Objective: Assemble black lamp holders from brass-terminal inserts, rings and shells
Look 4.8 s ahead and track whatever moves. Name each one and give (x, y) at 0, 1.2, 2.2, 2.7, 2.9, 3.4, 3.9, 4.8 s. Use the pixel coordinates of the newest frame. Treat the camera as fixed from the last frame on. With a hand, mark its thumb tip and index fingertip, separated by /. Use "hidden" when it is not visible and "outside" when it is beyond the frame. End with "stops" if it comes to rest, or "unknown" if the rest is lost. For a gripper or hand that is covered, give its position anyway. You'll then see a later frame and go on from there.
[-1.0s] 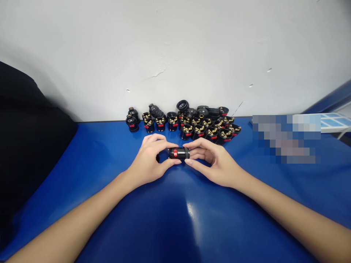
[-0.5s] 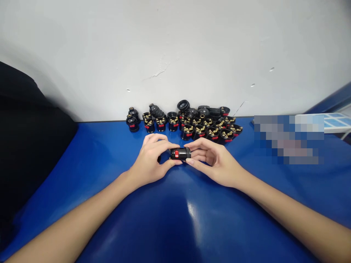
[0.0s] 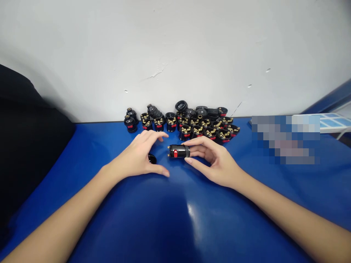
black domed lamp holder cap: (152, 159) (166, 151) stops
left hand: (170, 176)/(168, 139) (176, 145)/(174, 149) (174, 155)/(172, 145) (177, 165)/(173, 141) (170, 149)/(169, 149) (177, 166)/(173, 141) (172, 153)/(172, 148) (174, 159)/(173, 147)

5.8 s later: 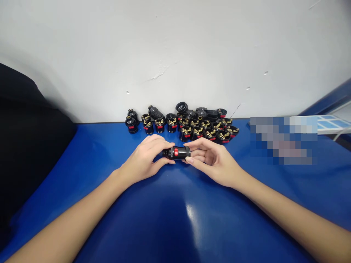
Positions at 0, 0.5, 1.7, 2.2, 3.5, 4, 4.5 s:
black lamp holder body with red switch and fitted ring: (180, 153) (180, 153) (148, 137) (132, 130) stops
black domed lamp holder cap: (167, 153) (167, 153) (147, 133) (130, 125) stops
black brass-terminal insert body with red switch: (149, 128) (149, 128) (149, 128) (149, 128) (156, 138) (177, 148) (174, 158)
left hand: (174, 161)/(176, 147) (175, 162)/(175, 148) (155, 140)/(150, 136) (135, 130)/(129, 122) (160, 145)/(162, 133) (161, 147)/(166, 143) (166, 156)/(173, 152)
right hand: (186, 160)/(185, 149) (186, 162)/(184, 149) (185, 163)/(179, 150) (184, 163)/(180, 152) (184, 164)/(179, 153) (184, 163)/(181, 145) (185, 162)/(181, 150)

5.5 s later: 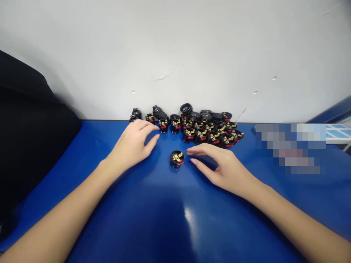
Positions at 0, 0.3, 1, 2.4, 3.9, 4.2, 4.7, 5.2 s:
black domed lamp holder cap: (157, 111) (157, 111) (157, 111) (162, 148) (162, 149) hidden hidden hidden
black threaded ring: hidden hidden hidden hidden (190, 159) (190, 157) (193, 151) (189, 155)
left hand: (158, 135)/(159, 131) (151, 110)/(151, 109) (155, 108)/(152, 106) (164, 147)/(167, 145) (165, 153)/(173, 149) (175, 169)/(184, 149) (176, 162)/(180, 148) (180, 161)/(177, 149)
right hand: (194, 159)/(186, 155) (193, 161)/(186, 156) (193, 160)/(186, 155) (211, 133)/(205, 133) (197, 163)/(193, 160) (192, 163)/(186, 151) (194, 157)/(196, 154) (191, 165)/(187, 147)

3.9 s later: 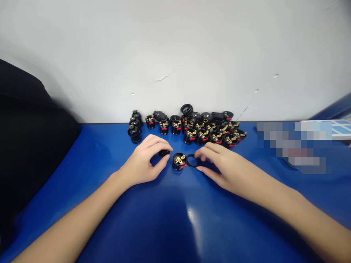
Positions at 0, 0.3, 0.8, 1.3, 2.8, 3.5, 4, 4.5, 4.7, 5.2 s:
black threaded ring: (192, 161) (193, 159) (195, 153) (192, 157) (192, 158) (194, 157) (194, 159) stops
left hand: (167, 155)/(175, 152) (178, 172)/(187, 151) (178, 164)/(182, 150) (183, 163)/(179, 151) (182, 167)/(181, 155) (185, 169)/(185, 151) (178, 161)/(178, 148) (182, 171)/(182, 145) (184, 171)/(182, 145) (181, 170)/(179, 140)
right hand: (200, 164)/(196, 161) (195, 165)/(188, 153) (197, 160)/(199, 156) (194, 167)/(189, 149) (191, 171)/(187, 151) (194, 167)/(188, 153) (192, 170)/(188, 154) (192, 171)/(189, 155) (191, 173)/(188, 156) (191, 174)/(189, 157)

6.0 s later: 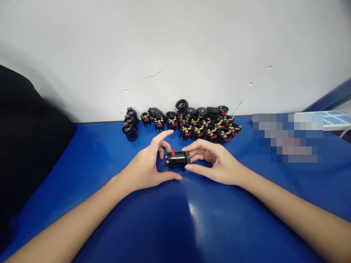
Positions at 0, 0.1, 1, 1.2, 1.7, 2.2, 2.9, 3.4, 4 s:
black brass-terminal insert body with red switch: (177, 159) (176, 159) (176, 160) (177, 159) (176, 160) (177, 159) (177, 160) (177, 161) (181, 150)
black threaded ring: (188, 159) (187, 159) (187, 159) (187, 159) (187, 160) (187, 159) (188, 160) (188, 161) (192, 151)
left hand: (180, 173)/(172, 131) (179, 170)/(173, 132) (181, 177)/(174, 131) (178, 167)/(174, 133) (181, 170)/(174, 133) (182, 174)/(175, 133) (181, 172)/(175, 136) (180, 168)/(180, 157) (162, 148)/(164, 145)
right hand: (186, 171)/(183, 153) (185, 171)/(182, 154) (185, 171)/(182, 155) (186, 170)/(183, 154) (185, 171)/(182, 155) (185, 171)/(183, 155) (185, 171)/(183, 154) (184, 172)/(182, 157) (187, 161)/(187, 146)

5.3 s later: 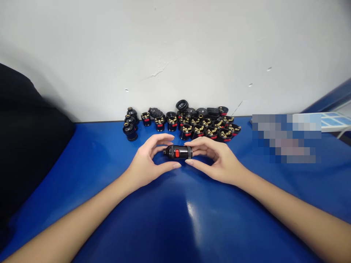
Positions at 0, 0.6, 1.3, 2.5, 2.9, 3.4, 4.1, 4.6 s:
black brass-terminal insert body with red switch: (180, 152) (181, 152) (179, 157) (180, 157) (177, 155) (144, 143) (131, 142) hidden
black domed lamp holder cap: (168, 152) (169, 152) (167, 155) (168, 156) (165, 153) (142, 140) (128, 137) hidden
black threaded ring: (190, 153) (191, 153) (188, 157) (189, 157) (185, 155) (145, 146) (133, 147) hidden
left hand: (179, 163)/(173, 139) (178, 167)/(175, 135) (174, 157)/(175, 154) (176, 165)/(177, 150) (174, 160)/(174, 149) (152, 145)/(147, 138) (137, 143)/(134, 136) (153, 149)/(155, 132)
right hand: (187, 162)/(185, 146) (187, 163)/(185, 148) (187, 166)/(183, 152) (186, 169)/(185, 151) (185, 169)/(180, 147) (185, 166)/(179, 152) stops

